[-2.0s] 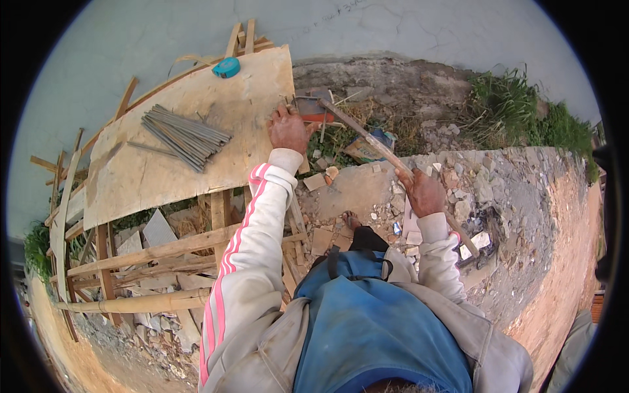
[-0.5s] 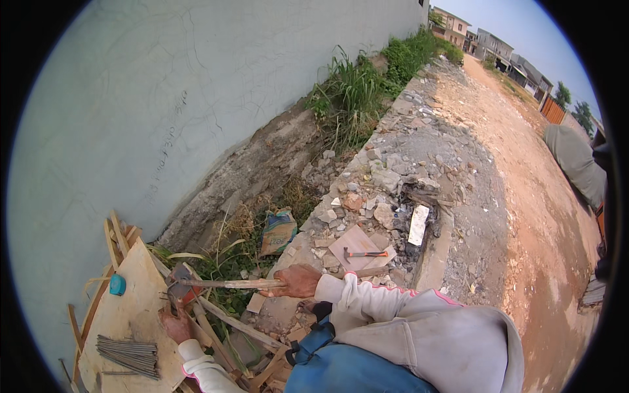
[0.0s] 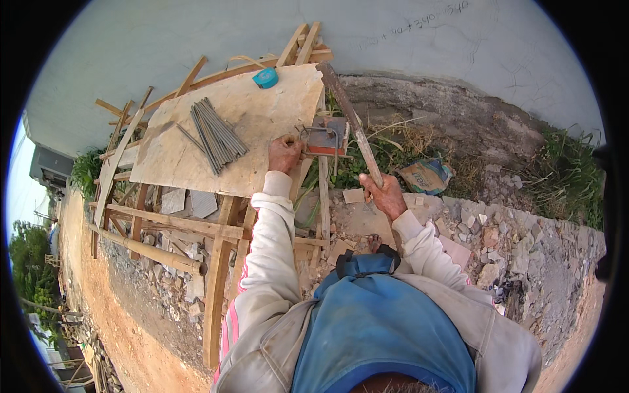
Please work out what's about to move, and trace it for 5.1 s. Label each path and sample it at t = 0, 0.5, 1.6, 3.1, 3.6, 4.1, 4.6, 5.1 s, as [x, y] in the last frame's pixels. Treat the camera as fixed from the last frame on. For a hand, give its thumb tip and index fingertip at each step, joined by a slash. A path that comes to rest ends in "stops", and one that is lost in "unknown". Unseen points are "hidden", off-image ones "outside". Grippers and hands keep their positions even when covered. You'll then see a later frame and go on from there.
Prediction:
long rusty rebar bending tool: [370, 159] [348, 132] [344, 107] [419, 117] [409, 101] [405, 97] [401, 95] [407, 106]
left hand: [303, 143]/[303, 145] [299, 144]/[294, 136] [337, 159]/[304, 145] [335, 164]/[304, 139] stops
right hand: [360, 175]/[364, 188] [334, 151]/[334, 157] [345, 132]/[351, 137] [428, 120]/[436, 117] [419, 98]/[424, 95] [413, 94]/[417, 87] [407, 90]/[414, 83] [410, 98]/[420, 96]

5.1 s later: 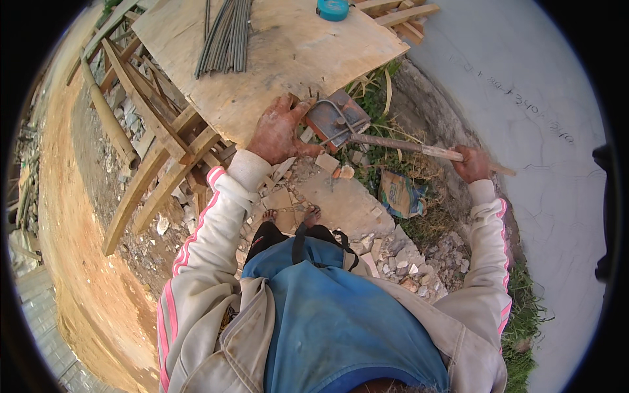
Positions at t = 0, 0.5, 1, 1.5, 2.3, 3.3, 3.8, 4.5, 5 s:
long rusty rebar bending tool: [439, 152] [443, 151] [442, 153] [438, 157] [423, 197] [369, 230] [373, 242] [345, 242] [334, 239]
left hand: [315, 150]/[311, 101] [312, 148]/[313, 100] [316, 149]/[314, 101] [314, 148]/[313, 100] [318, 146]/[315, 98] [329, 148]/[326, 100] [330, 151]/[324, 104] [327, 149]/[335, 102] [327, 149]/[333, 101]
right hand: [449, 150]/[458, 157] [454, 157]/[461, 159] [453, 158]/[461, 160] [450, 163]/[457, 165] [428, 213]/[436, 214] [356, 253]/[369, 265] [369, 289]/[366, 299] [321, 311]/[319, 323] [298, 307]/[303, 321]

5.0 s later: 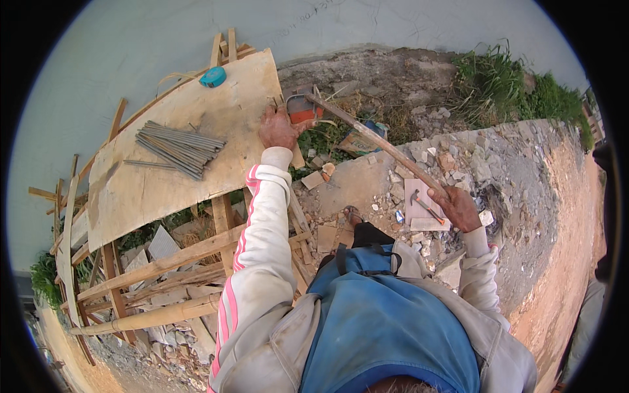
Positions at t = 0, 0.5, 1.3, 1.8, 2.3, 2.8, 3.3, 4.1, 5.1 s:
long rusty rebar bending tool: [383, 144] [384, 100] [376, 59] [375, 59] [385, 100] [378, 94] [356, 75] [342, 71] [371, 96]
bent steel rebar loop: [300, 108] [297, 109] [286, 94] [285, 115] [288, 114] [292, 113] [287, 116] stops
left hand: [316, 123]/[283, 106] [288, 118]/[274, 117] [277, 100]/[275, 97] [275, 125]/[267, 123] [269, 123]/[264, 122] [270, 119]/[263, 119] [268, 122]/[261, 124] stops
right hand: [430, 192]/[444, 204] [421, 169]/[424, 185] [409, 115]/[412, 130] [411, 109]/[412, 123] [399, 116]/[398, 121] [397, 97]/[400, 99] [371, 68]/[376, 70] [354, 63]/[358, 59] [386, 95]/[391, 94]

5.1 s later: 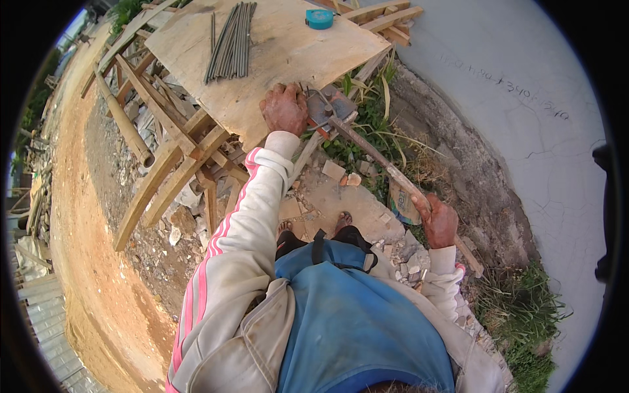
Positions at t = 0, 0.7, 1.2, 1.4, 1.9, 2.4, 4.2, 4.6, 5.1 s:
long rusty rebar bending tool: [405, 183] [374, 210] [373, 213] [372, 210] [376, 213] [354, 216] [324, 213] [419, 205] [368, 237]
bent steel rebar loop: [317, 109] [329, 110] [334, 111] [334, 109] [329, 107] [338, 110] [337, 109] [332, 102] [324, 96]
left hand: [301, 96]/[297, 91] [309, 97]/[311, 93] [313, 99]/[314, 93] [312, 98]/[315, 91] [309, 97]/[313, 89] [318, 96]/[321, 88] [321, 99]/[321, 93] [316, 86]/[319, 89] [307, 82]/[313, 84]
right hand: [412, 199]/[425, 205] [366, 236]/[381, 248] [365, 237]/[379, 252] [363, 237]/[377, 253] [374, 304]/[369, 320] [332, 312]/[337, 326] [284, 302]/[289, 315] [323, 284]/[325, 287] [346, 244]/[354, 247]

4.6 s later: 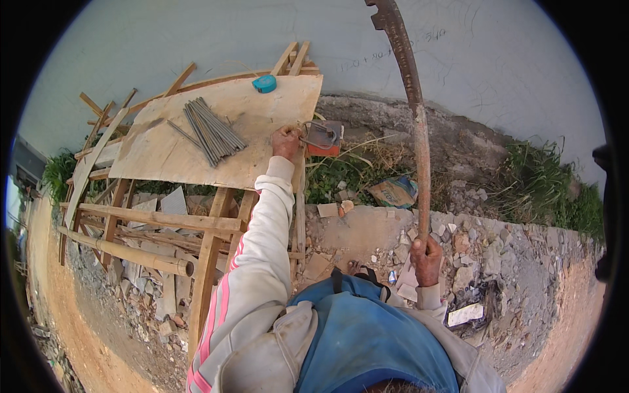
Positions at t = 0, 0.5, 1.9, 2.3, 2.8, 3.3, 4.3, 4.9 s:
long rusty rebar bending tool: [422, 142] [408, 196] [386, 63] [378, 137] [386, 207] hidden hidden [400, 163]
bent steel rebar loop: [316, 135] [310, 133] [306, 296] [314, 321] hidden hidden hidden hidden
left hand: [298, 130]/[302, 132] [293, 129]/[297, 129] [297, 293]/[298, 292] [310, 322]/[309, 323] [287, 358]/[285, 362] outside [210, 157]/[210, 159] [303, 163]/[298, 155]
right hand: [414, 240]/[414, 250] [401, 211]/[405, 212] [370, 79]/[363, 69] [387, 149]/[392, 140] [392, 213]/[394, 207] [403, 239]/[406, 234] [397, 249]/[401, 247] [391, 170]/[394, 174]

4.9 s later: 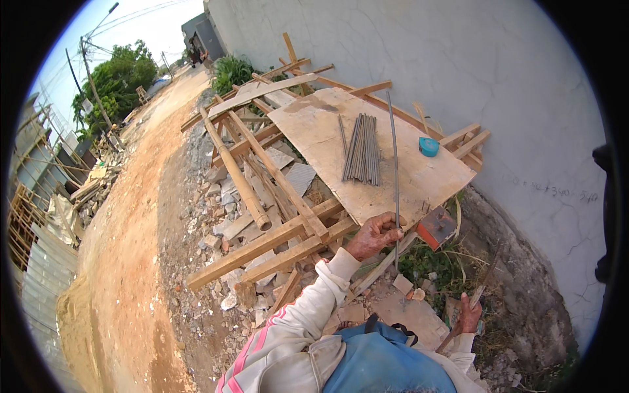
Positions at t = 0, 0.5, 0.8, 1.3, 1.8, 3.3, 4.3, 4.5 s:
long rusty rebar bending tool: [477, 297] [465, 284] [481, 282] [492, 281] [488, 277] [496, 281] [497, 248] [496, 244]
straight steel rebar rod: [396, 177] [441, 221] [443, 231] [448, 237] [444, 231] [451, 243] [450, 250] [449, 250]
left hand: [401, 233]/[404, 225] [454, 266]/[454, 261] [462, 265]/[461, 265] [443, 242]/[443, 243] [430, 223]/[422, 198] [433, 215]/[427, 198] stops
right hand: [465, 296]/[465, 300] [454, 290]/[451, 290] [468, 286]/[466, 289] [478, 285]/[477, 289] [474, 281]/[474, 284] [485, 285]/[490, 289] [489, 251]/[500, 253] [489, 247]/[500, 249]

